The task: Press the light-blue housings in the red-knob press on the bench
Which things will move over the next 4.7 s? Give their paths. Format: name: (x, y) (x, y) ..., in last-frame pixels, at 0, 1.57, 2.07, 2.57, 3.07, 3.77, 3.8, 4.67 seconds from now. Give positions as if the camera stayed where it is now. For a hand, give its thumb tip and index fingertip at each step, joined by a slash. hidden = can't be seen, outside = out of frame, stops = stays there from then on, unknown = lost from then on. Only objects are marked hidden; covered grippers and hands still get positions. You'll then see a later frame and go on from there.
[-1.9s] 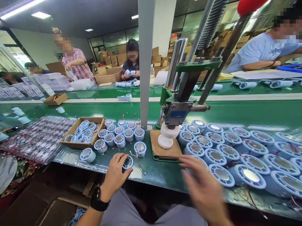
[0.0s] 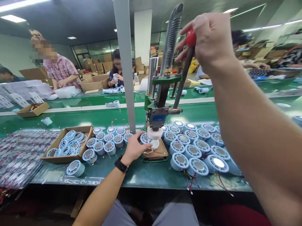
press lever with red knob: (191, 38) hidden hidden (198, 35) stops
light-blue housing with wires: (145, 139) (128, 149) stops
light-blue housing with wires: (128, 137) (128, 137) (128, 137) (128, 137) (128, 136) (129, 134) (129, 138) (143, 171)
light-blue slotted ring cover: hidden hidden hidden (65, 139) (116, 169) (119, 167) (118, 168) (142, 169)
left hand: (152, 145)/(148, 134) (123, 161)/(119, 146) (67, 149)/(63, 149) (66, 139)/(63, 135) (116, 179)/(120, 174) (118, 175)/(119, 156) (118, 175)/(119, 156) (141, 177)/(142, 155)

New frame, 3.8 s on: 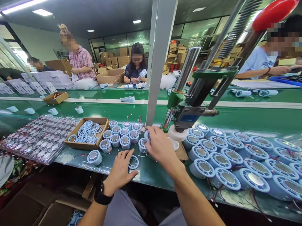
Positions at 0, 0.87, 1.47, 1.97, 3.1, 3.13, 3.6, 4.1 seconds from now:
press lever with red knob: (274, 14) (274, 14) (274, 14) (274, 14) outside outside (266, 13) hidden
light-blue housing with wires: (148, 135) (160, 172) (160, 171) (158, 158) (172, 141) (173, 141) (137, 156) (147, 142)
light-blue slotted ring cover: (133, 163) (160, 169) (160, 168) (160, 156) hidden hidden hidden hidden
left hand: (133, 170)/(134, 151) (159, 176)/(161, 155) (158, 175)/(160, 153) (163, 164)/(160, 148) (181, 145)/(167, 125) (181, 145)/(168, 125) (140, 162)/(137, 150) (111, 142)/(117, 134)
right hand: (152, 143)/(146, 132) (162, 178)/(162, 160) (161, 175)/(170, 156) (203, 137)/(201, 116) outside outside outside/(245, 16) (167, 154)/(163, 148)

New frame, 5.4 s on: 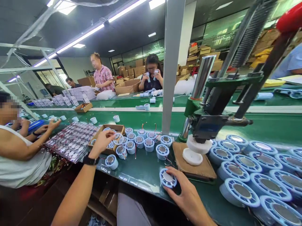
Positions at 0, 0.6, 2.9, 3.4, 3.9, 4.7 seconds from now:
press lever with red knob: (292, 18) hidden (280, 23) (287, 20) (295, 17) (295, 17)
light-blue housing with wires: (168, 179) (173, 182) (195, 167) (158, 160) stops
light-blue housing with wires: (149, 144) (149, 144) (149, 144) (149, 144) (152, 150) (159, 162)
light-blue slotted ring cover: (109, 132) (154, 174) (196, 165) hidden hidden hidden
left hand: (116, 139)/(117, 138) (156, 183)/(154, 164) (202, 179)/(190, 157) (143, 162)/(139, 147) (103, 131)/(99, 136) (140, 182)/(146, 167)
right hand: (167, 183)/(164, 172) (172, 188)/(173, 171) outside unknown

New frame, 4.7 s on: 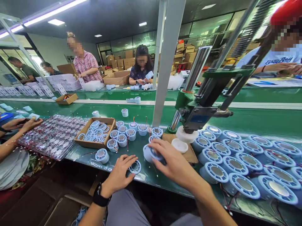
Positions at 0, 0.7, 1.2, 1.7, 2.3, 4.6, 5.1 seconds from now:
light-blue housing with wires: (152, 153) (177, 175) (170, 172) (167, 173) (166, 173) (152, 152) (152, 152)
light-blue housing with wires: (125, 112) (125, 112) (125, 112) (125, 112) (125, 112) (125, 112) (185, 106)
light-blue slotted ring cover: (134, 166) (135, 162) (138, 161) (168, 170) (168, 171) hidden hidden
left hand: (132, 173)/(138, 158) (135, 166)/(135, 155) (140, 165)/(136, 150) (166, 177)/(168, 156) (170, 179)/(167, 160) (124, 154)/(129, 140) (96, 131)/(99, 130)
right hand: (154, 157)/(146, 146) (174, 175)/(170, 168) (169, 176)/(167, 167) (169, 179)/(175, 161) (183, 177)/(178, 155) unknown

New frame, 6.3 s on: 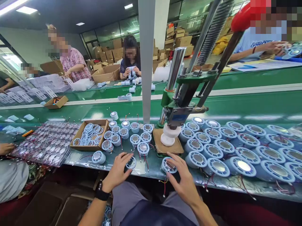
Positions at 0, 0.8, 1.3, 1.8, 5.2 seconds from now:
light-blue housing with wires: (169, 165) (132, 165) (131, 165) (140, 162) (130, 149)
light-blue slotted ring cover: (130, 163) (131, 163) (130, 164) (140, 161) hidden
left hand: (129, 168)/(133, 154) (130, 168)/(119, 147) (131, 169)/(124, 151) (144, 164)/(139, 151) (99, 136)/(100, 136)
right hand: (169, 170)/(165, 160) (133, 169)/(132, 155) (134, 170)/(131, 155) unknown

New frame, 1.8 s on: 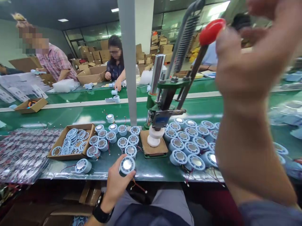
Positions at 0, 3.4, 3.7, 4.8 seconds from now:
light-blue housing with wires: (127, 166) (117, 153) stops
light-blue housing with wires: hidden hidden (193, 157) (146, 167)
light-blue slotted ring cover: hidden hidden (89, 154) (145, 165)
left hand: (131, 168)/(127, 154) (83, 142)/(85, 141) (88, 152)/(88, 151) (145, 173)/(141, 154)

